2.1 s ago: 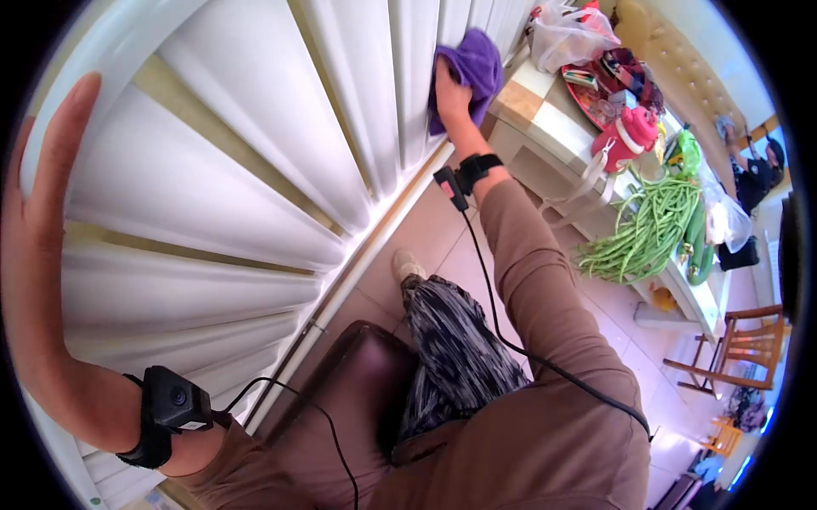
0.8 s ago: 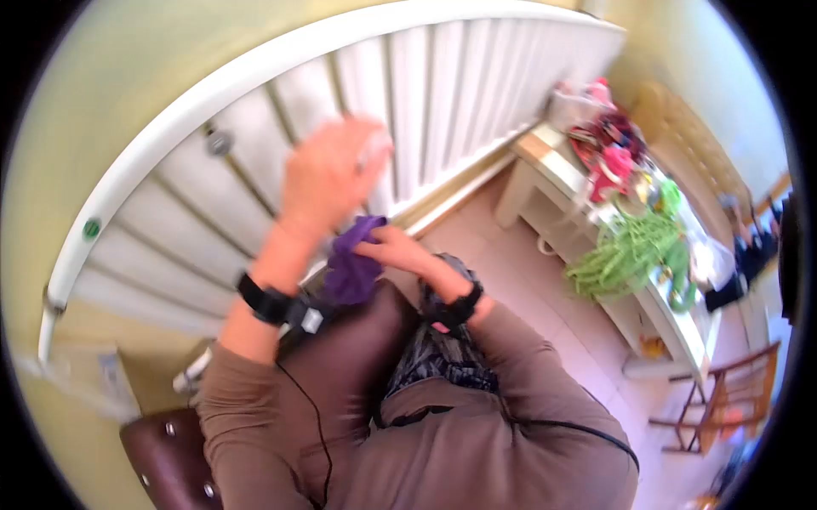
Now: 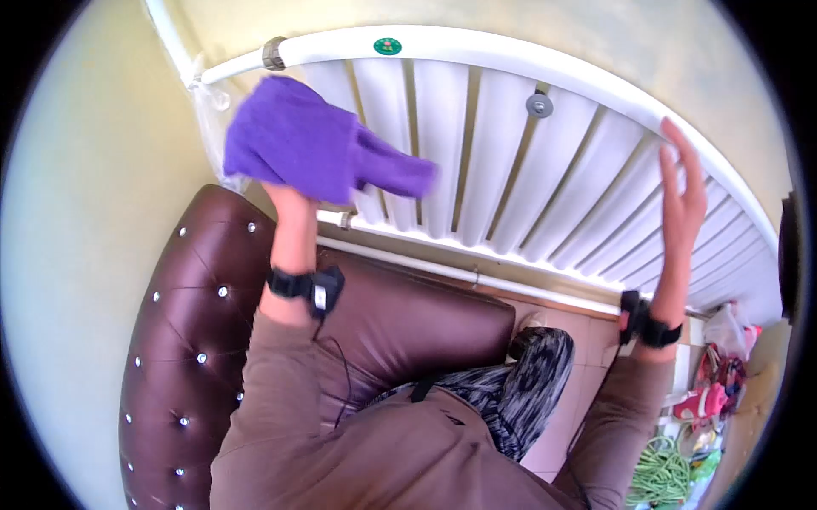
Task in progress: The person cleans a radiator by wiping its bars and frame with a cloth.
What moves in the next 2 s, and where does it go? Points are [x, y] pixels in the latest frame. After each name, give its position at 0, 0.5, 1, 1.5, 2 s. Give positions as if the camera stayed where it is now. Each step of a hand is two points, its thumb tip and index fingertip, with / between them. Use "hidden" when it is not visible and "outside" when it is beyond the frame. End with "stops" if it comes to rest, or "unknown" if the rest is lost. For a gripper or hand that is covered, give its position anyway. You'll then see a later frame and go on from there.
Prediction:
purple cloth: [306, 143] [344, 127] [362, 206] [382, 204] [389, 97]
left hand: [290, 119]/[283, 108] [358, 123]/[315, 114] [345, 212]/[350, 194] [393, 200]/[374, 194] [420, 96]/[391, 76]
right hand: [664, 151]/[667, 126] [650, 105]/[655, 92] [651, 104]/[649, 90] [658, 105]/[668, 102] [660, 103]/[658, 97]

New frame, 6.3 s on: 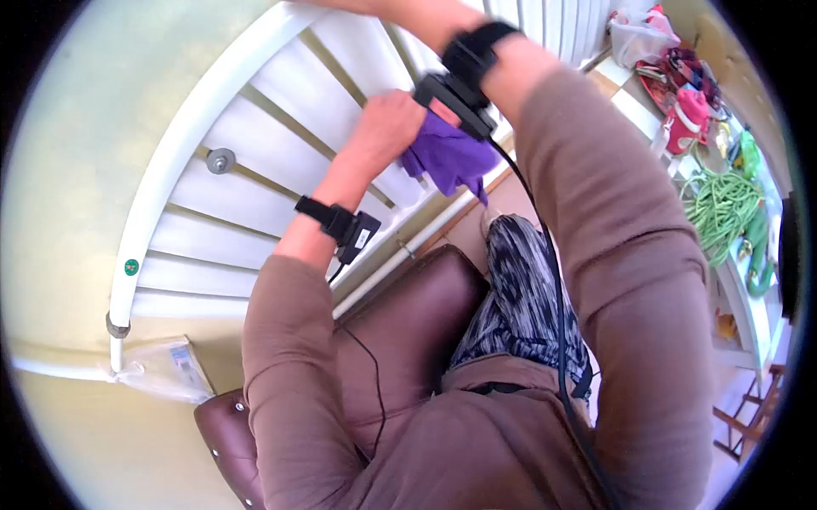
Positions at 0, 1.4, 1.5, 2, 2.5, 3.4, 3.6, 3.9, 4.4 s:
purple cloth: [449, 153] [469, 46] [476, 83] [470, 158] [504, 46] [508, 134] [506, 113] [463, 14] [438, 101]
left hand: [406, 122]/[408, 119] outside outside outside outside outside outside outside outside
right hand: outside [434, 66]/[466, 37] [440, 97]/[469, 71] [467, 124]/[462, 131] outside [513, 108]/[524, 114] [515, 86]/[517, 88] [434, 5]/outside [414, 135]/[427, 101]

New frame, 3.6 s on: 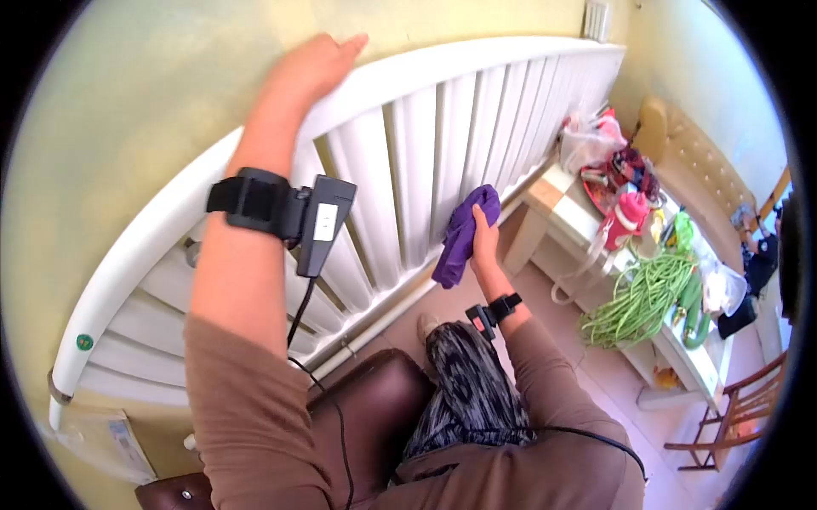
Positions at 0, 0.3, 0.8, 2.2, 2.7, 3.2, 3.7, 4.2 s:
purple cloth: [465, 229] [470, 153] [409, 218] [401, 272] [473, 193] [467, 147] [448, 245] [424, 137]
left hand: [363, 40]/[332, 56] [363, 49]/[335, 61] [362, 59]/[340, 67] [357, 69]/[341, 85] [233, 84]/[216, 101] [195, 197]/[172, 171] [198, 194]/[171, 173] [198, 193]/[169, 184]
right hand: [478, 205]/[477, 205] [451, 143]/[475, 124] [382, 248]/[400, 217] [379, 285]/[396, 266] [474, 169]/[483, 154] [438, 148]/[455, 138] [446, 230]/[454, 233] [374, 152]/[412, 125]

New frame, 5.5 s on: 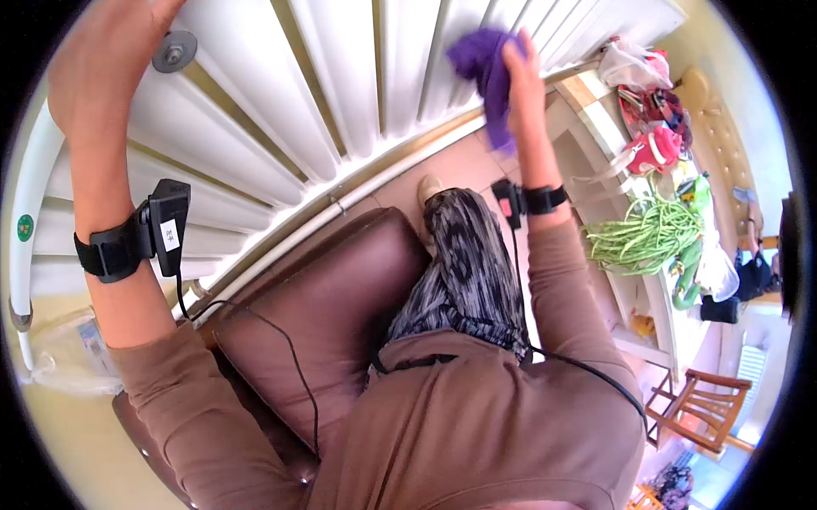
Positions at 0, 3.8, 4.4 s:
purple cloth: [489, 74] [364, 164] [448, 24]
right hand: [512, 44]/[507, 37] [366, 159]/[362, 144] [417, 19]/outside

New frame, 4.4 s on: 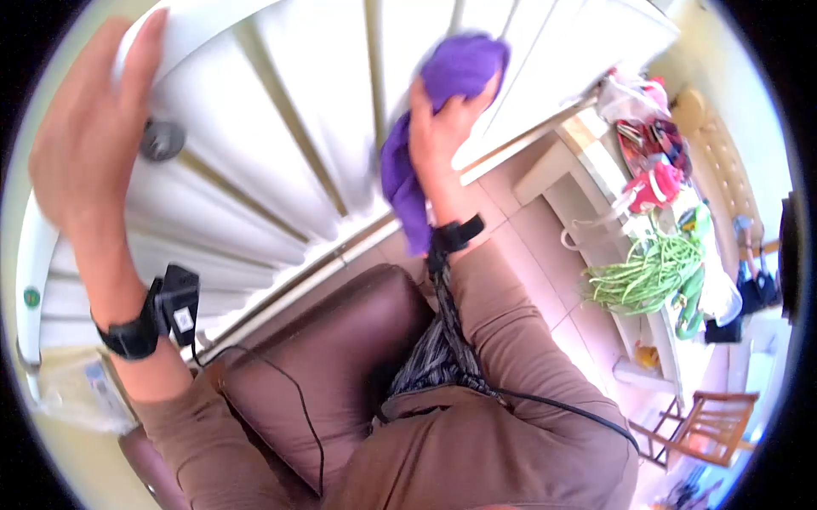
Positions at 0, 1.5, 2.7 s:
purple cloth: [447, 89] [517, 77] [578, 39]
left hand: [143, 29]/[124, 26] [113, 111]/[103, 76] [136, 39]/[122, 44]
right hand: [415, 85]/[453, 60] [491, 73]/[507, 66] [552, 23]/[569, 24]

